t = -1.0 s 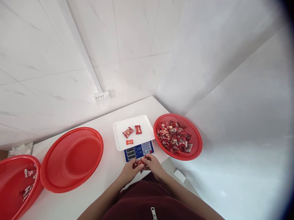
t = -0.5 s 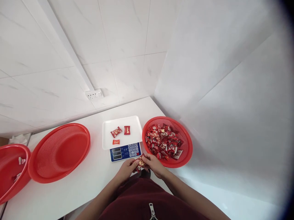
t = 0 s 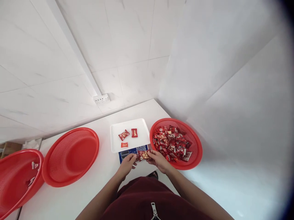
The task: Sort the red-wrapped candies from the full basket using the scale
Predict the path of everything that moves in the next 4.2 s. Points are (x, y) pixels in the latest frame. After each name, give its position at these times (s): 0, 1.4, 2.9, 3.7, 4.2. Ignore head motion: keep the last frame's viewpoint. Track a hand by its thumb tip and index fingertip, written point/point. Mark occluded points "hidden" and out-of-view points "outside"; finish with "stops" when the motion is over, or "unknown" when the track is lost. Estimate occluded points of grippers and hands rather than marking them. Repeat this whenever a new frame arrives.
dark red and gold candy: (144, 155) (134, 141) hidden hidden hidden
red and pink candy: hidden hidden hidden (154, 144) (130, 153)
left hand: (137, 156)/(138, 158) (124, 162)/(125, 161) (133, 161)/(133, 160) (135, 159)/(134, 158) (130, 152)/(131, 156)
right hand: (146, 151)/(146, 153) (141, 139)/(141, 138) (159, 146)/(157, 142) (153, 140)/(155, 140) (130, 152)/(130, 149)

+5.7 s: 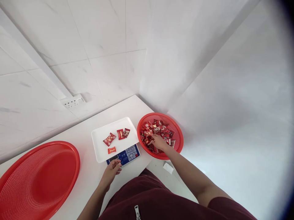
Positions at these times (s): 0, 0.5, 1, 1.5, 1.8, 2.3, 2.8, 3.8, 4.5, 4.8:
long red patterned candy: (109, 139) (109, 139) (109, 139) (109, 139) (109, 139) (110, 139) (126, 148) hidden hidden hidden
small red candy with round logo: hidden hidden hidden hidden (142, 133) (119, 145) stops
left hand: (122, 162)/(121, 162) (124, 159)/(123, 160) (125, 160)/(124, 160) (124, 159)/(123, 159) (110, 156)/(109, 153) (109, 143)/(107, 138) (124, 152)/(124, 143) (128, 162)/(128, 158) (127, 166)/(128, 162) (127, 166)/(128, 162)
right hand: (151, 141)/(150, 137) (149, 136)/(149, 132) (149, 134)/(148, 132) (146, 130)/(147, 129) (140, 134)/(140, 134) (128, 149)/(126, 145) (130, 151)/(129, 144) (153, 138)/(153, 136) (158, 140)/(153, 137) (151, 141)/(150, 133)

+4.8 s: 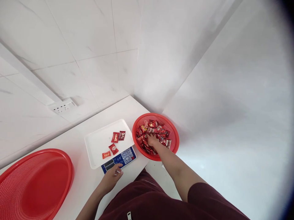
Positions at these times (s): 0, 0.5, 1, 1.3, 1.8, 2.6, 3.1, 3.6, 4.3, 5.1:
small orange-red candy: (107, 155) (107, 155) (107, 155) (107, 155) (107, 155) (107, 155) (85, 166) (56, 180) (54, 190) (54, 190)
small dark red candy: hidden hidden hidden (138, 151) (103, 147) (90, 146) (90, 146) (90, 146) (91, 144) (78, 164)
red mesh basket: (34, 186) (34, 186) (34, 186) (34, 186) (34, 186) (35, 200) (40, 198) stops
left hand: (122, 172)/(123, 167) (123, 170)/(124, 164) (124, 170)/(125, 164) (127, 168)/(128, 164) (102, 154)/(100, 150) (81, 181)/(77, 173) (106, 158)/(110, 152) (58, 179)/(56, 175) (97, 146)/(98, 143) (71, 169)/(73, 165)
right hand: (148, 142)/(146, 134) (148, 138)/(147, 137) (154, 131)/(154, 137) (136, 144)/(138, 148) (134, 152)/(132, 146) (142, 154)/(141, 147) stops

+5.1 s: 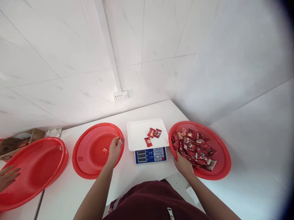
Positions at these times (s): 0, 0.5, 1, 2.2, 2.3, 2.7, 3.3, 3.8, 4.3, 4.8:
dark red candy with white print: (158, 133) (158, 133) (158, 133) (158, 133) (158, 133) (158, 133) (141, 131) (108, 135) stops
small red candy with round logo: (148, 142) (149, 142) (130, 136) (101, 139) stops
small dark red candy: (121, 140) (113, 147) stops
left hand: (120, 140)/(120, 138) (143, 146)/(150, 142) (128, 139)/(130, 135) (120, 139)/(121, 135) (112, 143)/(111, 140) (146, 138)/(146, 132) (139, 134)/(143, 133) (121, 153)/(119, 145) (118, 142)/(113, 135) (147, 149)/(146, 142)
right hand: (176, 157)/(175, 152) (176, 157)/(175, 151) (176, 158)/(175, 152) (176, 157)/(175, 152) (176, 157)/(175, 152) (176, 157)/(175, 151) (176, 158)/(175, 151) (175, 157)/(175, 152) (178, 150)/(177, 146) (173, 138)/(179, 133)

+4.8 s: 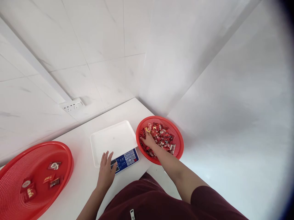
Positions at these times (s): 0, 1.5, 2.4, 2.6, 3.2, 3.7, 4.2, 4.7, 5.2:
red and yellow candy: hidden (135, 151) (111, 141) stops
red and white candy: hidden hidden (97, 164) (106, 162) (116, 162) (111, 160) (106, 152) stops
large red packet with round logo: hidden (146, 148) (116, 151) (121, 155) (128, 159) (128, 160) (128, 161) (119, 164) (119, 165)
left hand: (114, 162)/(113, 153) (133, 151)/(134, 145) (100, 164)/(100, 162) (108, 165)/(108, 161) (118, 165)/(119, 161) (110, 158)/(112, 162) (118, 163)/(118, 158) (120, 160)/(123, 159) (121, 161)/(122, 159)
right hand: (141, 138)/(146, 131) (142, 154)/(141, 151) (113, 156)/(113, 153) (118, 161)/(119, 160) (126, 164)/(126, 163) (126, 165)/(127, 163) (126, 167)/(127, 165) (136, 151)/(136, 152) (147, 144)/(145, 134)

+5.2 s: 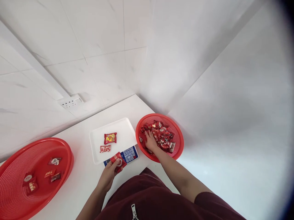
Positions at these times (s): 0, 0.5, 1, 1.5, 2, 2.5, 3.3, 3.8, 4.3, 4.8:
large red packet with round logo: (118, 162) (121, 157) (121, 157) (121, 158) (121, 158) (120, 160) (120, 163) (117, 166) (109, 174) (108, 175)
bunch of small red candies: hidden hidden hidden hidden hidden hidden (148, 138) (133, 140) (126, 140) (122, 142)
left hand: (120, 158)/(121, 157) (123, 153)/(125, 152) (123, 153)/(125, 153) (123, 154)/(125, 153) (123, 155)/(124, 154) (122, 156)/(124, 155) (122, 159)/(123, 157) (119, 162)/(120, 161) (110, 170)/(113, 168) (108, 170)/(111, 167)
right hand: (146, 141)/(145, 132) (149, 137)/(145, 131) (146, 138)/(144, 133) (148, 134)/(147, 130) (152, 130)/(152, 128) (142, 141)/(142, 133) (146, 135)/(147, 135) (131, 137)/(132, 138) (125, 135)/(126, 137) (122, 142)/(125, 131)

